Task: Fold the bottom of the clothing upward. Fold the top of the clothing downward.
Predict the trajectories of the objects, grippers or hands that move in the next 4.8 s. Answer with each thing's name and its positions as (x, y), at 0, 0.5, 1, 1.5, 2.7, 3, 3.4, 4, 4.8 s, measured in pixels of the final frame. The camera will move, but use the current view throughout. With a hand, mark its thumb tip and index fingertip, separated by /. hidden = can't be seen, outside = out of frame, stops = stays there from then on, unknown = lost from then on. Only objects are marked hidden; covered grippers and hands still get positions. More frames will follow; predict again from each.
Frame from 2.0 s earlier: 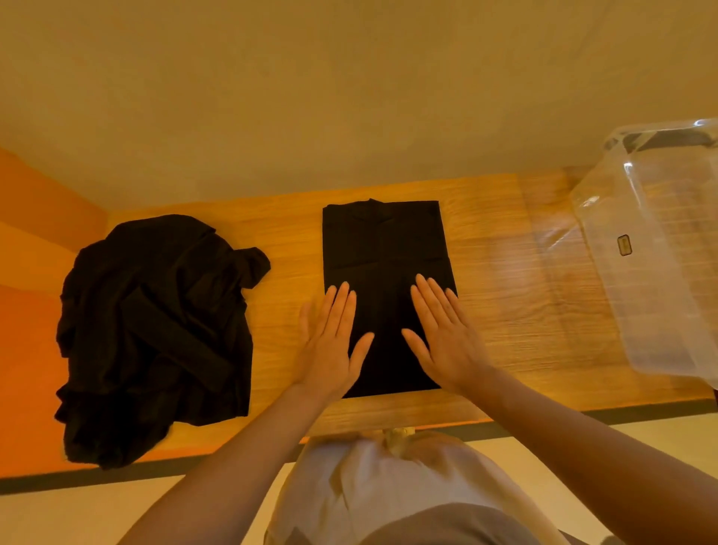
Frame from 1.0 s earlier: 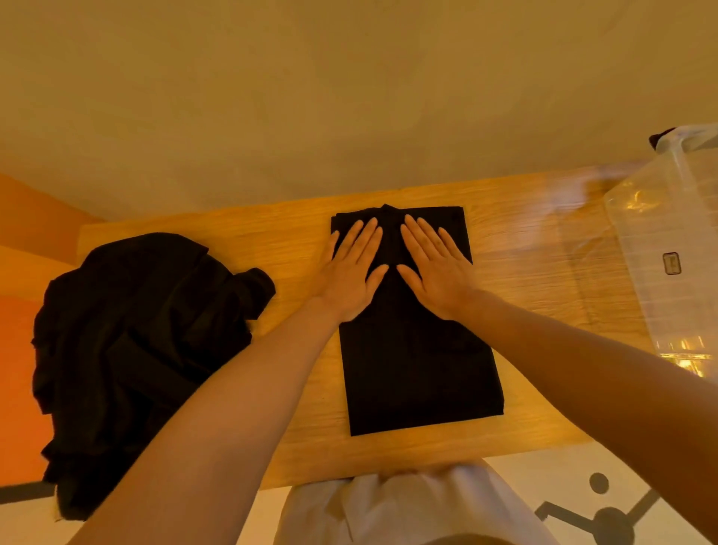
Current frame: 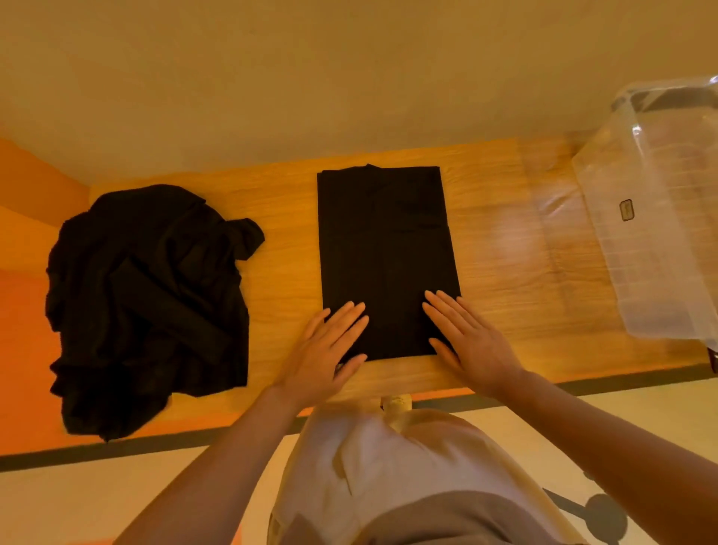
black folded garment: (386, 261) (395, 310) (402, 311) (394, 286) (390, 277) (390, 277) (394, 280) (394, 279) (393, 317)
left hand: (364, 355)/(366, 317) (357, 409)/(364, 377) (344, 378)/(344, 365) (338, 294)/(336, 295) (378, 330)/(367, 294) (362, 332)/(350, 295) (341, 235)/(337, 206) (334, 233)/(335, 222) (339, 352)/(335, 350)
right hand: (431, 336)/(425, 303) (461, 397)/(446, 364) (480, 372)/(470, 363) (460, 286)/(459, 282) (420, 323)/(420, 289) (433, 321)/(436, 286) (432, 230)/(425, 200) (428, 225)/(429, 212) (462, 333)/(457, 319)

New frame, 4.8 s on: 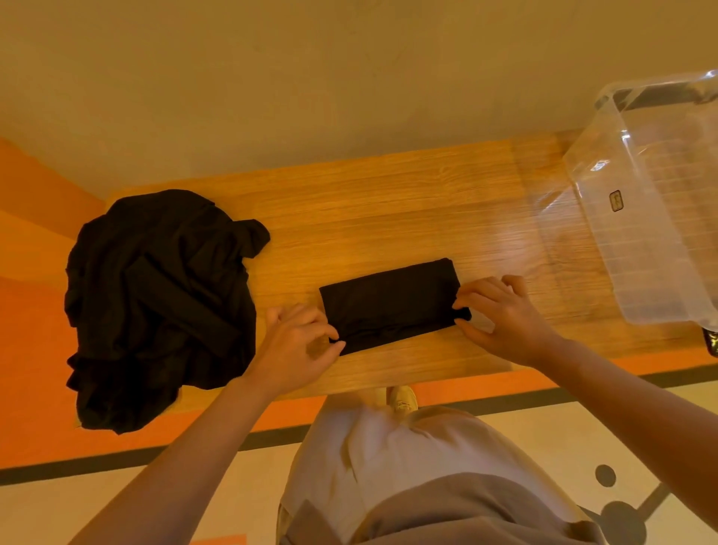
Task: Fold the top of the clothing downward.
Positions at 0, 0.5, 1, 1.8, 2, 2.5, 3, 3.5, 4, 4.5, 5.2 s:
black folded garment: (393, 305) (392, 308) (424, 292) (557, 304) (576, 303) (595, 296) (596, 291) (576, 281) (576, 281) hidden hidden
left hand: (341, 340)/(337, 339) (381, 326)/(374, 292) (398, 308)/(408, 277) (510, 286)/(558, 291) (532, 285)/(580, 286) (547, 279)/(599, 274) (492, 282)/(537, 274) (391, 282)/(386, 249) (237, 321)/(223, 285) (160, 379)/(138, 345) (139, 336)/(135, 326)
right hand: (460, 319)/(455, 307) (411, 315)/(404, 282) (437, 312)/(440, 281) (532, 344)/(544, 320) (547, 345)/(566, 318) (557, 339)/(580, 311) (548, 315)/(564, 290) (440, 279)/(435, 244) (287, 299)/(275, 269) (201, 345)/(181, 313) (144, 243)/(140, 235)

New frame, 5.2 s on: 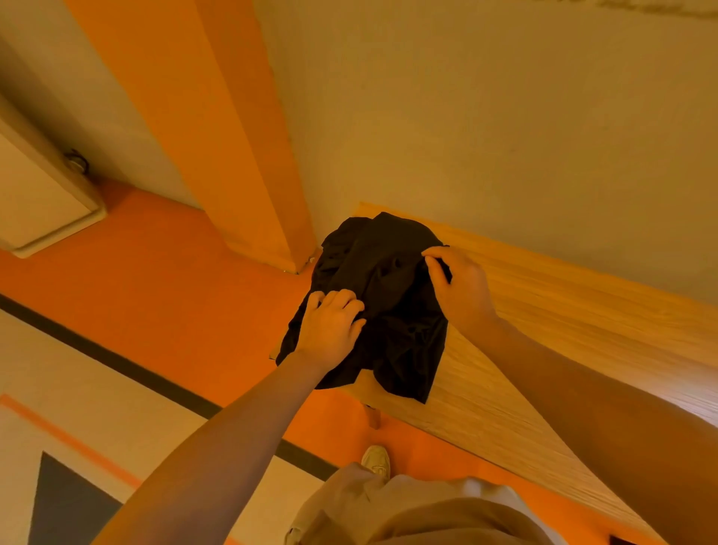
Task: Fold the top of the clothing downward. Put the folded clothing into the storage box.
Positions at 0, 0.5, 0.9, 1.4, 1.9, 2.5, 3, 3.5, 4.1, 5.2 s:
black sleeveless top: (381, 281) (377, 268) (390, 270) (399, 272) (390, 269) (407, 264) (415, 266) (409, 270) (386, 273) (383, 269)
left hand: (362, 318)/(360, 308) (319, 249)/(321, 249) (346, 291)/(350, 279) (297, 258)/(297, 249) (374, 216)/(383, 221) (376, 278)/(359, 263) (394, 254)/(389, 251) (389, 259)/(378, 249) (306, 218)/(312, 213) (348, 225)/(350, 204)
right hand: (431, 256)/(424, 249) (405, 257)/(406, 250) (437, 241)/(429, 235) (484, 228)/(479, 224) (391, 251)/(387, 224) (445, 211)/(431, 205) (446, 225)/(433, 218) (451, 237)/(439, 229) (446, 250)/(442, 224) (410, 236)/(405, 231)

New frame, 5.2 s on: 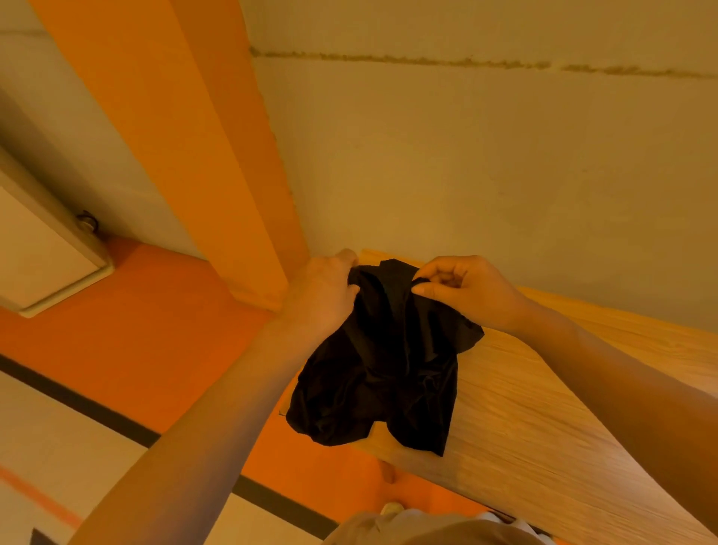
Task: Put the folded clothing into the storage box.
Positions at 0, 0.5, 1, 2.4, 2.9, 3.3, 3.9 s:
black sleeveless top: (390, 320) (370, 323) (385, 329) outside outside outside (605, 437)
left hand: (354, 278)/(355, 259) (255, 285)/(245, 282) (303, 295)/(315, 285) outside outside (559, 156)/(571, 156) (470, 493)/(467, 484)
right hand: (414, 288)/(409, 283) (416, 260)/(410, 257) (431, 253)/(427, 249) outside outside outside outside

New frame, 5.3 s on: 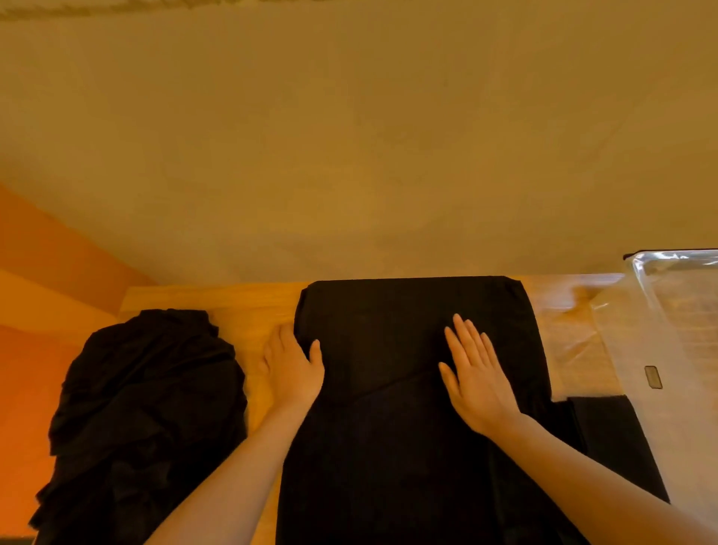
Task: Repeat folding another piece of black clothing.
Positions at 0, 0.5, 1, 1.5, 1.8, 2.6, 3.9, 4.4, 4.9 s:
black sleeveless top: (404, 410) (411, 403) (411, 403) (410, 407) (413, 407) (400, 413) (400, 413) (394, 423) (390, 439)
left hand: (314, 337)/(290, 323) (302, 295)/(300, 295) (285, 286)/(282, 291) (282, 281)/(285, 286) (285, 282)/(285, 286) (308, 335)/(294, 300) outside/(300, 514) outside outside
right hand: (442, 359)/(451, 324) (411, 361)/(415, 329) (411, 362)/(414, 328) (411, 362)/(415, 328) (411, 362)/(415, 329) (414, 355)/(420, 321) outside/(472, 505) outside/(535, 540) outside

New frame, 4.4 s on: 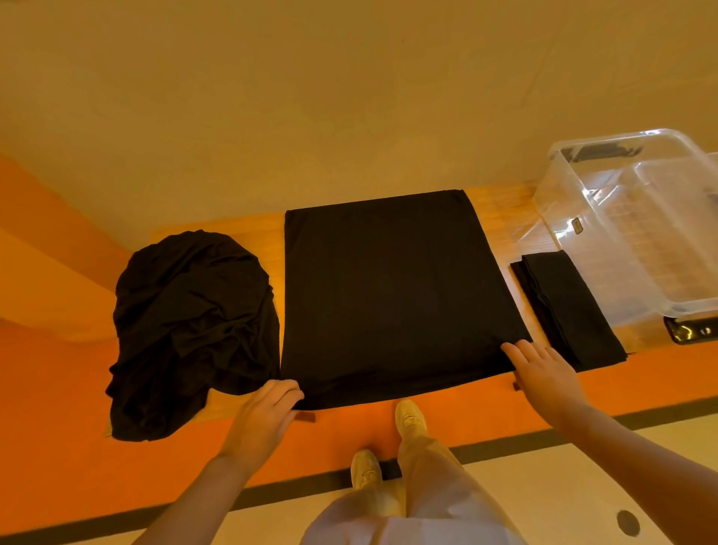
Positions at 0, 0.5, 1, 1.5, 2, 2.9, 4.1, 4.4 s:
black sleeveless top: (395, 301) (393, 304) (396, 294) (399, 295) (405, 300) (391, 264) (404, 303) (404, 303)
left hand: (297, 426)/(304, 402) (278, 416)/(289, 393) (265, 380)/(269, 374) (250, 346)/(257, 338) (259, 314)/(265, 308) (346, 291)/(331, 272) (345, 232)/(336, 216) (341, 231)/(323, 213)
right hand: (529, 401)/(511, 357) (529, 381)/(512, 356) (559, 370)/(553, 356) (625, 334)/(579, 302) (579, 293)/(552, 279) (451, 271)/(447, 248) (422, 235)/(426, 216) (420, 239)/(426, 216)

